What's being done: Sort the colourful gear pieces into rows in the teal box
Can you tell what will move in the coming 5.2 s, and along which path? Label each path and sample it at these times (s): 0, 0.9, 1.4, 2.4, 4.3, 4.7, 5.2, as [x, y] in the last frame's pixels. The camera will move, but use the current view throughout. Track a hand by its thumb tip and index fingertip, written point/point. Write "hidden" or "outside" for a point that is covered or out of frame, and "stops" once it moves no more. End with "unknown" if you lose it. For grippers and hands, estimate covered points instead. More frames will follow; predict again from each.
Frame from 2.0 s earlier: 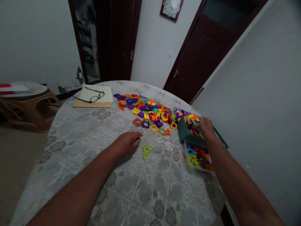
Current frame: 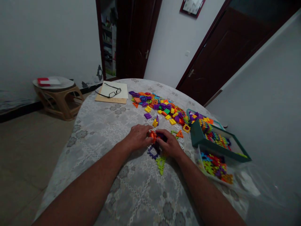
orange-red square gear frame: [150, 126] [145, 130] [148, 130] stops
purple ridged block: [160, 136] [169, 136] [173, 136] [162, 137] hidden hidden hidden
left hand: [150, 138]/[153, 130] [145, 131]/[147, 126] [149, 135]/[152, 127] [152, 138]/[153, 136] [146, 133]/[152, 126] stops
right hand: [157, 138]/[154, 132] [159, 144]/[156, 139] [172, 140]/[169, 138] [158, 142]/[157, 137] [197, 104]/[198, 104] [162, 124]/[157, 114] [155, 128]/[156, 126]

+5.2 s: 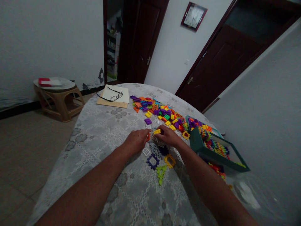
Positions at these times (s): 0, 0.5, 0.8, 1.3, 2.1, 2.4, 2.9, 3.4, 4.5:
yellow ridged block: [157, 132] [170, 126] [175, 120] hidden hidden hidden hidden hidden hidden
yellow ridged block: [172, 127] [172, 127] [172, 127] [169, 126] [165, 122] [164, 122] [156, 119] [150, 121] hidden
left hand: [145, 138]/[152, 131] [146, 138]/[152, 132] [146, 137]/[151, 132] [146, 138]/[151, 132] [146, 139]/[151, 132] [146, 139]/[152, 132] [143, 135]/[143, 135] stops
right hand: [155, 135]/[156, 132] [169, 124]/[169, 122] [172, 124]/[174, 125] [170, 128]/[169, 127] [164, 124]/[164, 121] [164, 124]/[166, 122] [153, 120]/[155, 120] [148, 124]/[149, 121] [205, 117]/[206, 118]

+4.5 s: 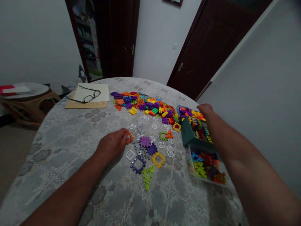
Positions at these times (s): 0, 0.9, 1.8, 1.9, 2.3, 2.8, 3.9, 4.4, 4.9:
orange-red square gear frame: [128, 137] [131, 137] [131, 135] [131, 136] [131, 134] [132, 134] [132, 135] [135, 136] hidden
light purple solid gear tile: [145, 142] [146, 139] [141, 140] [138, 140] [132, 138] [132, 138] [134, 139] [135, 139] [131, 133]
dark purple solid gear tile: [152, 149] [152, 149] [152, 149] [152, 149] [152, 149] [152, 149] [141, 146] [136, 142] [131, 136]
left hand: [126, 136]/[128, 134] [130, 137]/[135, 134] [135, 139]/[137, 138] [134, 142]/[138, 138] [129, 141]/[137, 134] [130, 142]/[137, 135] [129, 143]/[138, 135] [133, 147]/[140, 138] [128, 139]/[133, 135]
right hand: [195, 106]/[197, 106] [148, 143]/[145, 135] [142, 145]/[139, 134] [138, 147]/[135, 135] [156, 143]/[154, 140] [155, 150]/[155, 144] [147, 144]/[146, 141] [143, 142]/[139, 142] [142, 166]/[144, 164]

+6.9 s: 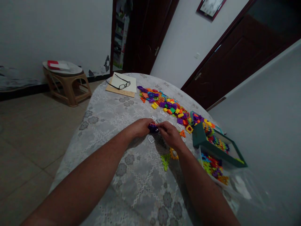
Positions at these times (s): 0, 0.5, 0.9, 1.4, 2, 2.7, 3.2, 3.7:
yellow square gear frame: [174, 154] [174, 154] [174, 154] [174, 151] [166, 135] [155, 131] [155, 128] [154, 127]
left hand: [150, 131]/[155, 129] [147, 130]/[155, 129] [151, 130]/[155, 129] [149, 130]/[156, 124] [148, 130]/[156, 126] [150, 131]/[157, 126] [152, 130]/[156, 125] [151, 128]/[155, 118]
right hand: [159, 129]/[156, 127] [159, 128]/[156, 127] [160, 129]/[157, 126] [176, 151]/[173, 149] [169, 136]/[169, 136] [159, 131]/[158, 130] [158, 130]/[157, 123] [153, 128]/[151, 122]

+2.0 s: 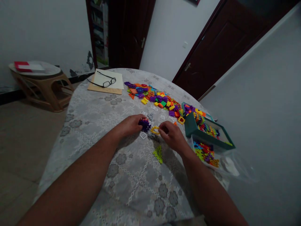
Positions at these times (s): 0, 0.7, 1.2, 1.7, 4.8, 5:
dark purple square gear frame: [146, 126] [144, 124] [144, 122] [142, 121] hidden hidden
yellow square gear frame: [155, 130] [145, 128] [144, 124] [143, 123] hidden hidden
left hand: [139, 127]/[147, 122] [141, 127]/[147, 122] [143, 127]/[146, 121] [141, 125]/[145, 114] [145, 124]/[148, 120] [145, 129]/[149, 121]
right hand: [160, 131]/[160, 131] [149, 127]/[149, 125] [148, 126]/[147, 119] [144, 125]/[141, 118] [213, 116]/[209, 117] [195, 127]/[193, 126]

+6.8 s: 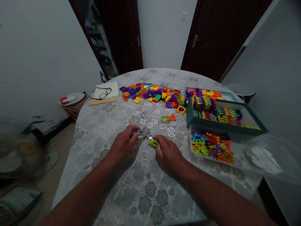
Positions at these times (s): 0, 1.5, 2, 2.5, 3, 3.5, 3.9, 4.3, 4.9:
lime green triangle gear piece: [153, 143] [158, 134] [158, 133] [158, 133] [155, 137] [154, 137] [195, 123] hidden hidden
grey triangle gear piece: [145, 133] [148, 136] [154, 137] [152, 139] [152, 136] [151, 138] [197, 125] hidden hidden
left hand: [139, 133]/[140, 130] [142, 141]/[145, 136] [147, 138]/[148, 135] [147, 141]/[148, 141] [151, 136]/[152, 134] [154, 138]/[153, 138] [154, 133]/[157, 132] [165, 123]/[169, 117] [166, 125]/[168, 120]
right hand: [157, 146]/[152, 140] [158, 138]/[157, 134] [160, 137]/[158, 133] [159, 137]/[157, 134] [155, 141]/[154, 139] [155, 143]/[152, 137] [197, 129]/[193, 124] [205, 131]/[201, 122] [179, 131]/[175, 125]

